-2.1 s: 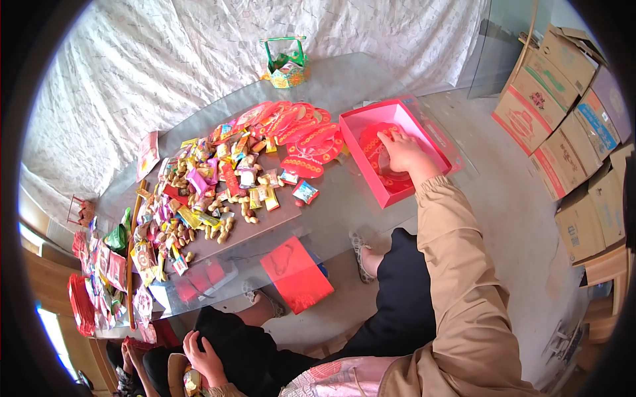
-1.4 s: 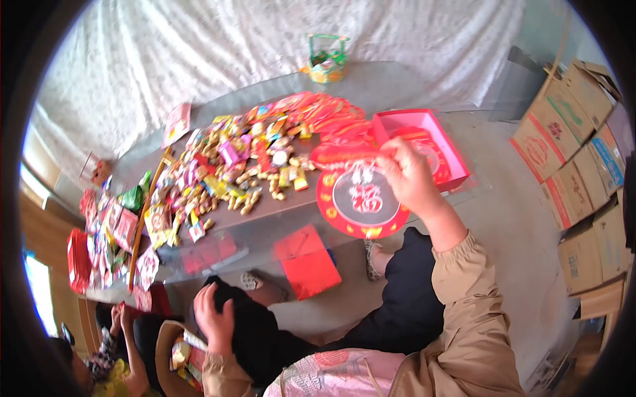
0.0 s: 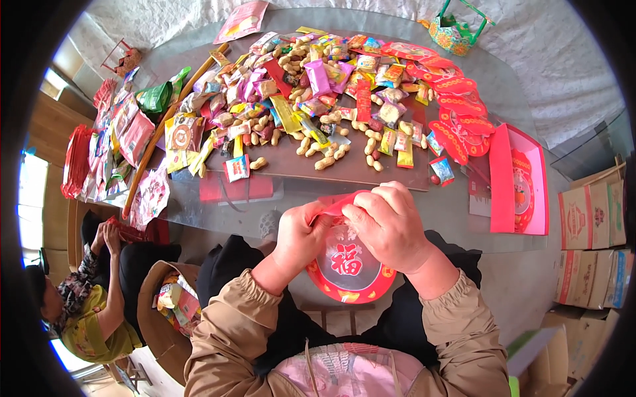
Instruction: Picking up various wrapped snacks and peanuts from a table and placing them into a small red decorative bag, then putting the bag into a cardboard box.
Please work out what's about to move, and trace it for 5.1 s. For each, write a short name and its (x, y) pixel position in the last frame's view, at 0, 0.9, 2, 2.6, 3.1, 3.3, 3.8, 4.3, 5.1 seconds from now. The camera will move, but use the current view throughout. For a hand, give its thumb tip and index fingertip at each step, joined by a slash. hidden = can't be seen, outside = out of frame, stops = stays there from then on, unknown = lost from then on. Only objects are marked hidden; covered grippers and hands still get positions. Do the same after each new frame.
red decorative bag with clear window: (348, 253) (334, 238) (325, 173) (324, 167) (330, 166) (331, 166) (331, 200) (343, 273) (356, 271)
left hand: (333, 211)/(330, 214) (328, 220)/(314, 215) (276, 188)/(275, 181) (291, 194)/(286, 177) (291, 195)/(288, 181) (273, 188)/(276, 183) (281, 189)/(280, 196) (356, 271)/(366, 252) (360, 291)/(379, 251)
right hand: (355, 221)/(351, 208) (358, 215)/(368, 213) (387, 189)/(376, 171) (392, 186)/(378, 166) (391, 194)/(377, 181) (393, 191)/(380, 183) (388, 196)/(373, 199) (361, 280)/(363, 275) (384, 179)/(384, 160)

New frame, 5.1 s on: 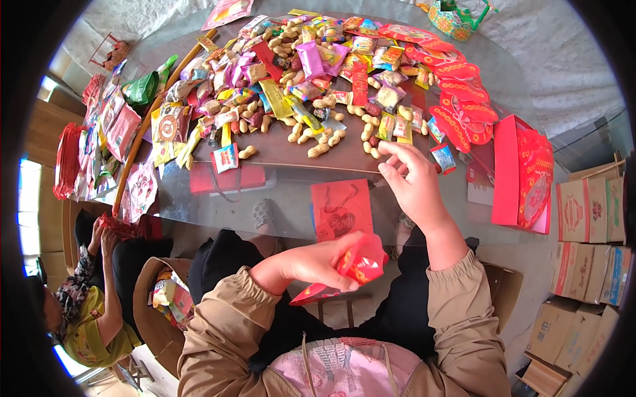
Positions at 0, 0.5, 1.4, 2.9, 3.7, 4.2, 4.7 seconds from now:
red decorative bag with clear window: (353, 266) (354, 278) (314, 254) (326, 247) (321, 247) stops
left hand: (357, 288)/(377, 244) (359, 298)/(372, 260) (336, 270)/(346, 254) (357, 268)/(367, 256) (350, 268)/(364, 251) (357, 267)/(372, 248) (357, 266)/(373, 245)
right hand: (382, 167)/(382, 147) (362, 153)/(366, 123) (352, 160)/(353, 141) (336, 178)/(336, 170) (343, 175)/(344, 174) (326, 206)/(330, 205) (322, 224)/(328, 221)

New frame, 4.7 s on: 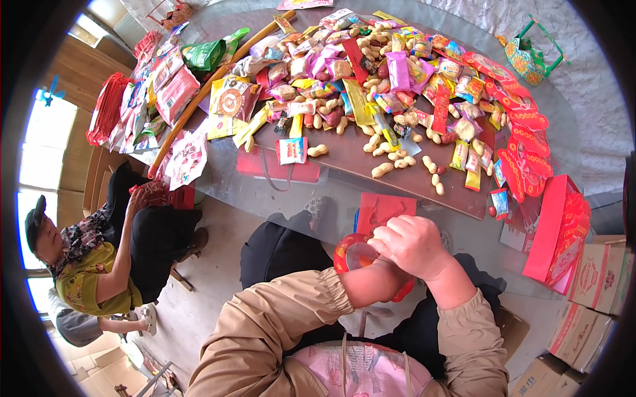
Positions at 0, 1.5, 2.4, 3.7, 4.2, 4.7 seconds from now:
red decorative bag with clear window: (358, 257) (407, 313) (425, 257) (423, 230) (414, 227) (418, 237)
small yellow-green wrapped candy: (460, 155) (460, 155) (460, 155) (460, 155) (455, 151) (477, 175)
handful of peanuts in shells: (434, 174) (439, 181) (490, 203) hidden hidden hidden
left hand: (390, 284)/(409, 267) (399, 334)/(432, 309) (432, 264)/(455, 239) (401, 260)/(442, 188) (402, 229)/(427, 191) (416, 232)/(435, 210)
right hand: (377, 241)/(385, 240) (425, 188)/(432, 180) (461, 190)/(446, 192) (461, 177)/(471, 153) (445, 180)/(451, 163) (493, 174)/(491, 153)

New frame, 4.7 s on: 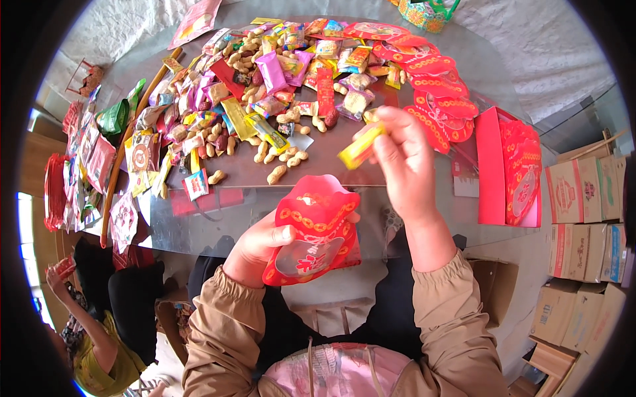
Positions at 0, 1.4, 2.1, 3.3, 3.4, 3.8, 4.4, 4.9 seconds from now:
red decorative bag with clear window: (310, 232) (312, 238) (320, 234) (306, 251) (308, 250) (304, 243) (278, 193) (318, 159)
few peanuts in shells: (294, 156) (294, 156) (294, 156) (289, 158) (297, 156) (323, 180) hidden hidden
left hand: (291, 231)/(331, 196) (281, 209)/(318, 202) (297, 212)/(333, 200) (297, 241)/(341, 228) (298, 241)/(342, 228) (289, 219)/(334, 211) (214, 167)/(291, 135) (280, 162)/(306, 153)
right hand: (375, 138)/(370, 115) (327, 152)/(330, 138) (340, 168)/(328, 177) (303, 191)/(287, 163) (306, 184)/(297, 161) (322, 173)/(319, 163) (320, 189)/(314, 188) (361, 164)/(354, 168)

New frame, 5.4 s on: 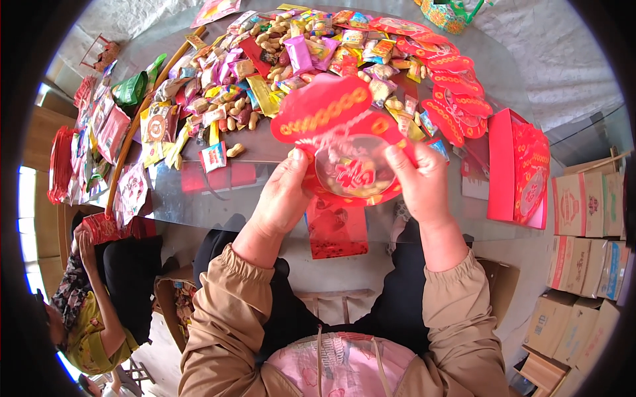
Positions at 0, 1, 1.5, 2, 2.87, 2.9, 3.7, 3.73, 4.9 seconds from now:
red decorative bag with clear window: (343, 141) (363, 242) (337, 242) (334, 227) (341, 222) (341, 222) (336, 216) (336, 216) (325, 202)
clear-wrapped round pastry: (379, 91) hidden hidden hidden hidden hidden (365, 92) (364, 92) (339, 145)
left hand: (301, 152)/(331, 145) (338, 200)/(353, 216) (341, 202)/(369, 188) (323, 207)/(363, 212) (338, 203)/(367, 202) (338, 202)/(370, 203) (321, 195)/(362, 201) (319, 195)/(360, 200) (313, 170)/(356, 171)
right hand: (388, 147)/(380, 149) (376, 187)/(381, 181) (367, 187)/(373, 188) (358, 178)/(360, 175) (367, 194)/(357, 178) (373, 186)/(359, 170) (368, 122)/(369, 94) (367, 122)/(368, 94) (366, 153)/(357, 150)

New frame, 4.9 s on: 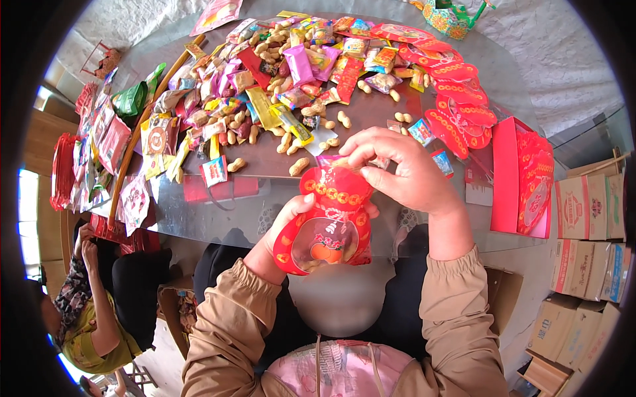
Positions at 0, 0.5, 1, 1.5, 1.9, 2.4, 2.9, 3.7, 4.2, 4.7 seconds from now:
red decorative bag with clear window: (326, 220) (327, 227) (340, 175) (340, 182) (342, 186) (343, 188) (344, 185) (326, 182) (332, 184) (334, 187)
dried red date: (435, 177) (435, 177) hidden hidden hidden hidden hidden (415, 159) (411, 137) hidden
left hand: (314, 189)/(358, 187) (318, 194)/(354, 200) (262, 157)/(320, 154) (312, 179)/(324, 168) (320, 184)/(326, 169) (327, 187)/(327, 177) (326, 184)/(327, 179) (288, 185)/(296, 165) (302, 186)/(308, 167) (304, 189)/(311, 170)
right hand: (368, 171)/(358, 168) (356, 224)/(359, 202) (382, 163)/(380, 154) (374, 186)/(371, 179) (379, 196)/(369, 172) (380, 200)/(367, 175) (381, 182)/(378, 172) (417, 166)/(419, 154) (416, 137)/(418, 136) (383, 154)/(377, 158)

